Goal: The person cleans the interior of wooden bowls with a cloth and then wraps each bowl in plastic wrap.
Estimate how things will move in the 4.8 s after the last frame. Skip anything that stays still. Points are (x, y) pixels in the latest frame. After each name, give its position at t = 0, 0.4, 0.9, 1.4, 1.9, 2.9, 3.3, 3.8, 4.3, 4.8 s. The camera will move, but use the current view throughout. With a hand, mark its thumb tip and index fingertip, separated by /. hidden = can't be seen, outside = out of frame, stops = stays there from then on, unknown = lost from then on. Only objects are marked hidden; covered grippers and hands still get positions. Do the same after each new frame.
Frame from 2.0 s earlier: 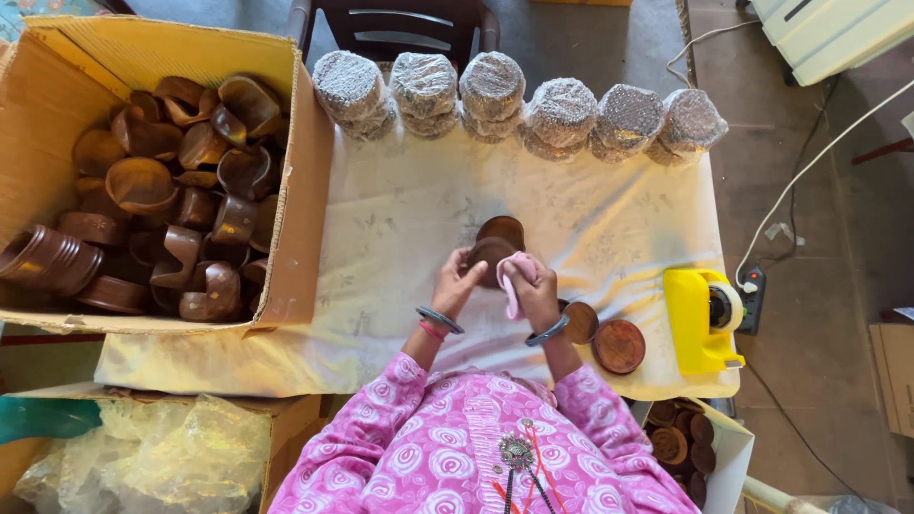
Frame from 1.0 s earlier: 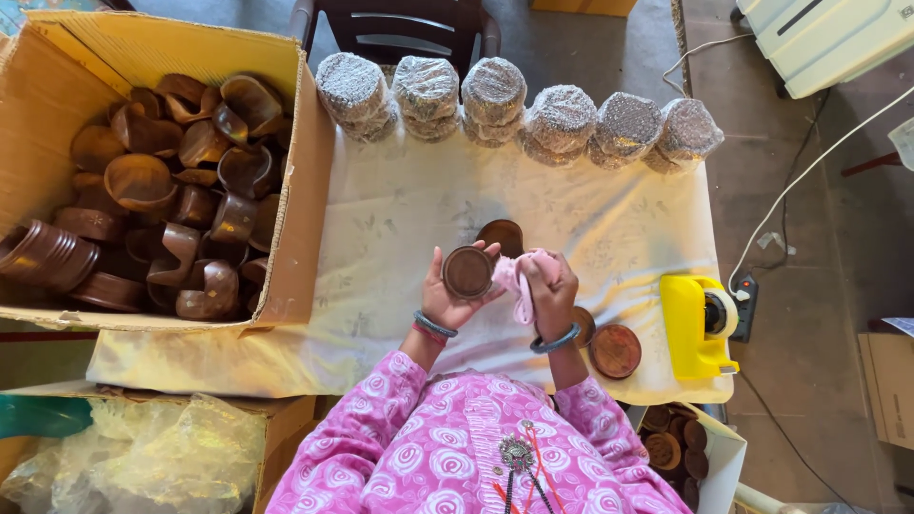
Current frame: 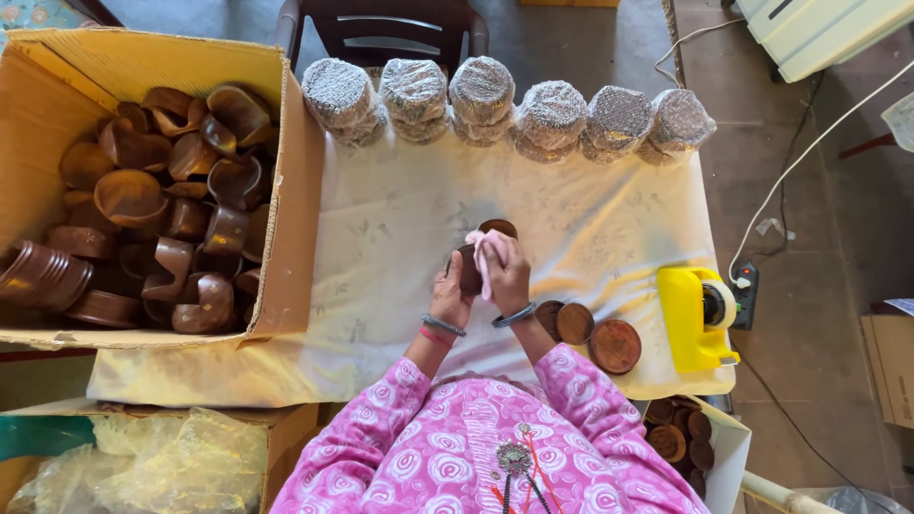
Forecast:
pink cloth: (487, 254) (486, 307) (530, 365) (542, 372) (567, 399) (470, 277) (494, 269) (474, 258) (520, 270) (481, 264)
round brown wooden disc: (470, 270) (471, 291) (499, 249) stops
round brown wooden disc: (574, 323) (574, 323) (574, 323) (574, 323) (588, 332) hidden hidden hidden (459, 270) (465, 271)
left hand: (458, 254)/(473, 251) (465, 259)/(458, 275) (486, 246)/(479, 242) (477, 257)/(476, 253) (570, 361)/(593, 315) (455, 251)/(493, 248) (475, 261)/(500, 247) (454, 253)/(484, 250) (440, 247)/(459, 256) (443, 250)/(474, 246)
right hand: (485, 248)/(487, 235) (481, 296)/(481, 290) (533, 349)/(530, 345) (545, 353)/(542, 351) (567, 386)/(566, 383) (469, 265)/(468, 244) (500, 261)/(505, 240) (467, 257)/(468, 235) (529, 237)/(516, 244) (480, 252)/(482, 232)

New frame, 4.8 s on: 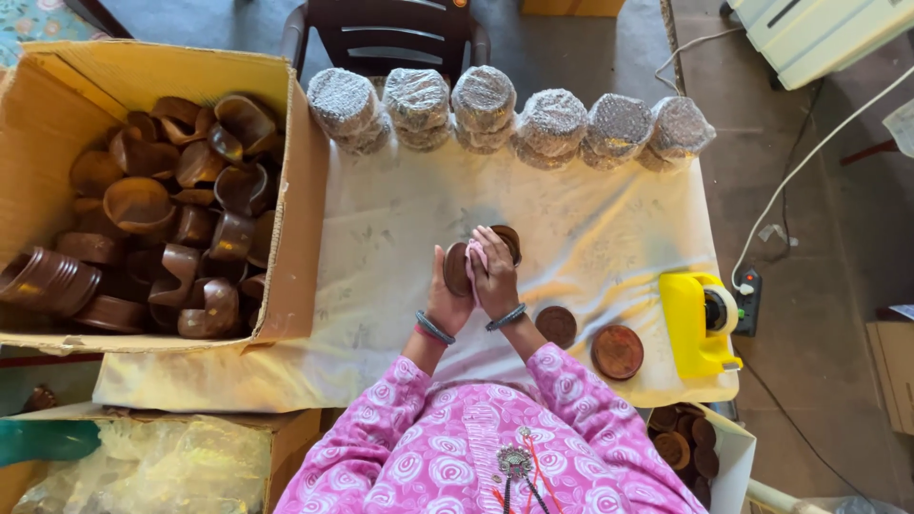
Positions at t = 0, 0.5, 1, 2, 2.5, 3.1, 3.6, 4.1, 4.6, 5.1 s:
pink cloth: (476, 261) (479, 241) (480, 241) (535, 252) (491, 237) (484, 256) (479, 292) (479, 261) (466, 290) (484, 279)
round brown wooden disc: (458, 268) (467, 278) (474, 283) (474, 276) (475, 276) (463, 270) (465, 272) hidden hidden hidden
left hand: (438, 249)/(469, 244) (456, 256)/(480, 250) (470, 263)/(484, 256) (434, 246)/(481, 235) (456, 257)/(487, 247) (445, 255)/(463, 240) (445, 251)/(463, 243) (452, 263)/(486, 250) (453, 259)/(487, 255) (462, 272)/(484, 275)
right hand: (474, 249)/(475, 230) (475, 240)/(482, 218) (481, 239)/(485, 226) (534, 230)/(530, 231) (484, 240)/(490, 219) (478, 252)/(480, 240) (469, 284)/(478, 257) (464, 274)/(467, 254) (459, 287)/(460, 267) (483, 264)/(484, 251)

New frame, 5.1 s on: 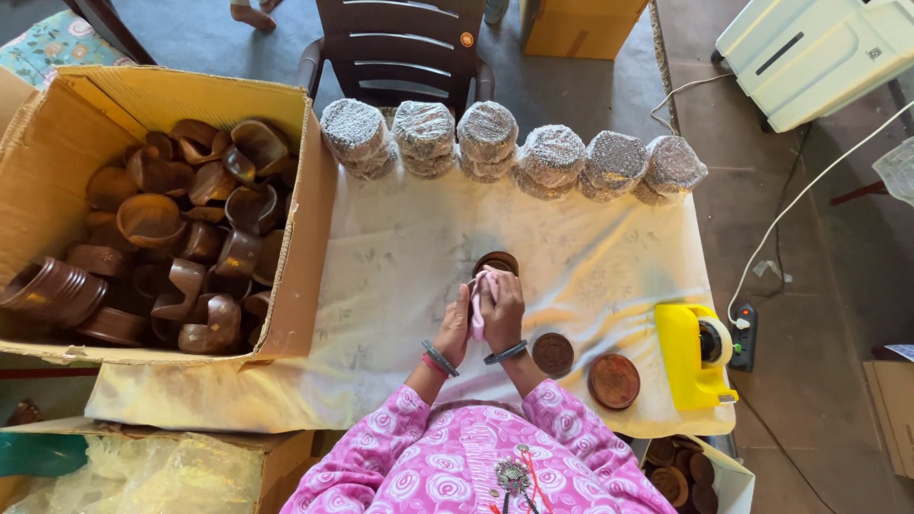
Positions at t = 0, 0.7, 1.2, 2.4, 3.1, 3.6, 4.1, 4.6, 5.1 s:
pink cloth: (483, 297) (516, 375) (522, 382) (556, 339) (502, 302) (498, 294) (501, 289) (492, 283) (495, 278)
round brown wooden disc: hidden (484, 274) (498, 275) (501, 283) stops
dark brown wooden disc: (553, 354) (553, 354) (553, 354) (523, 348) (488, 319) stops
left hand: (461, 290)/(482, 295) (472, 271)/(471, 272) (481, 287)/(474, 275) (523, 338)/(521, 328) (471, 292)/(492, 277) (460, 285)/(482, 269) (459, 284)/(487, 272) (460, 283)/(489, 273) (469, 282)/(494, 270)
right hand: (482, 282)/(483, 270) (512, 356)/(507, 355) (518, 361)/(514, 360) (568, 321)/(568, 320) (500, 306)/(510, 286) (496, 297)/(504, 279) (496, 288)/(504, 274) (489, 283)/(493, 268) (493, 281)/(497, 264)

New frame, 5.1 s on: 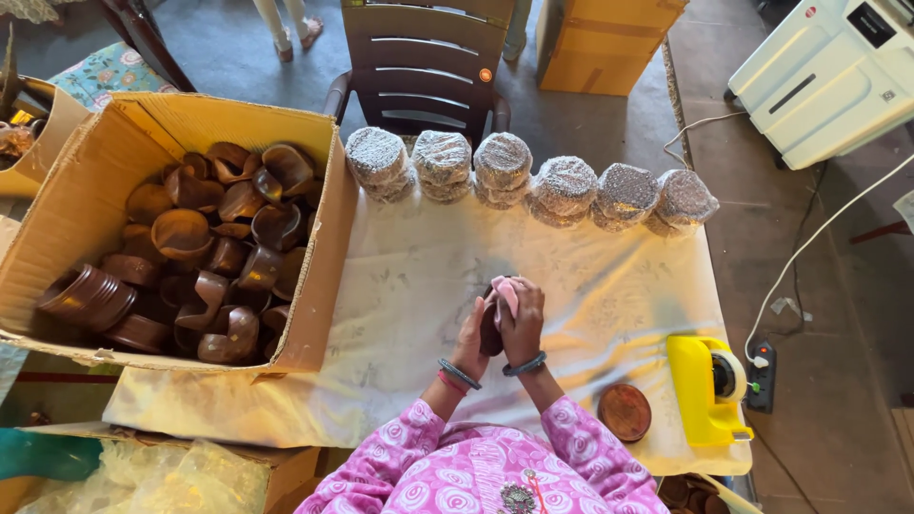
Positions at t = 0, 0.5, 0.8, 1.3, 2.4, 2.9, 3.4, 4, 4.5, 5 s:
pink cloth: (504, 294) (505, 287) (501, 316) (490, 339) (489, 342) (500, 303) (512, 296) (529, 319) (541, 306) (500, 309)
dark brown wooden disc: (491, 327) (494, 324) (479, 319) (480, 307) (480, 318) (484, 323) (499, 340) (503, 297) (501, 309) (491, 310)
left hand: (479, 298)/(503, 287) (488, 301)/(503, 293) (468, 294)/(478, 289) (464, 297)/(482, 297) (466, 296)/(474, 304) (474, 298)/(493, 293) (503, 316)/(514, 310) (480, 294)/(486, 289) (474, 286)/(508, 277) (478, 292)/(515, 294)
right hand: (503, 297)/(506, 281) (500, 291)/(506, 275) (493, 315)/(498, 305) (485, 341)/(498, 311) (485, 342)/(490, 321) (501, 300)/(508, 277) (509, 298)/(514, 281) (518, 312)/(518, 305) (533, 296)/(543, 291) (490, 308)/(499, 282)

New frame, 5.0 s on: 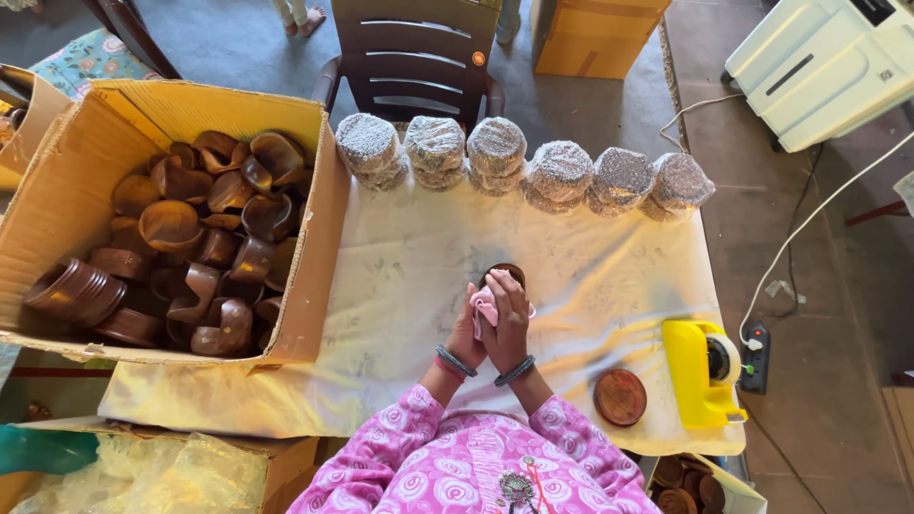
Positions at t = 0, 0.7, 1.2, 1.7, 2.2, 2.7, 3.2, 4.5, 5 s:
pink cloth: (490, 303) (484, 330) (492, 296) (493, 303) (480, 332) (487, 306) (506, 306) (495, 324) (493, 310)
dark brown wooden disc: (482, 304) (471, 304) (478, 323) (478, 326) (470, 310) (482, 325) (497, 344) (479, 300) (477, 305)
left hand: (468, 287)/(505, 287) (456, 292)/(467, 289) (464, 291)/(499, 288) (471, 295)/(499, 291) (450, 297)/(464, 293) (471, 300)/(506, 294) (502, 313)/(493, 336) (450, 278)/(477, 272) (452, 280)/(492, 276)
right hand: (480, 302)/(488, 276) (477, 333)/(483, 311) (485, 296)/(486, 285) (482, 304)/(489, 285) (468, 330)/(473, 322) (473, 322)/(478, 296) (502, 296)/(502, 294) (488, 325)/(494, 308) (487, 315)/(482, 303)

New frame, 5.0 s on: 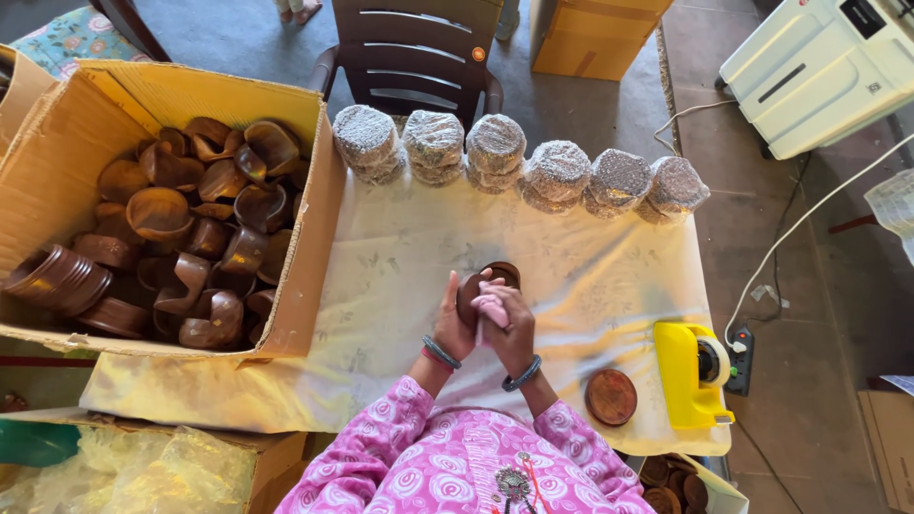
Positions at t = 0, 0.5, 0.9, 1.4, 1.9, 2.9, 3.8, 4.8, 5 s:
pink cloth: (491, 306) (497, 290) (498, 333) (490, 331) (504, 323) (539, 373) (593, 437) (530, 388) (529, 385)
dark brown wooden disc: (476, 300) (491, 330) (486, 298) (474, 303) (488, 348) (490, 282) (409, 270) stops
left hand: (451, 273)/(491, 271) (488, 301)/(505, 301) (468, 281)/(482, 283) (452, 281)/(482, 277) (492, 321)/(495, 342) (475, 289)/(467, 274) (579, 378)/(578, 345) (532, 363)/(536, 359) (529, 361)/(532, 357)
right hand: (485, 310)/(481, 298) (492, 293)/(490, 282) (494, 318)/(492, 316) (483, 327)/(482, 314) (497, 316)/(501, 311) (534, 366)/(543, 371) (586, 430)/(587, 425) (670, 489)/(671, 493) (677, 470)/(699, 466)

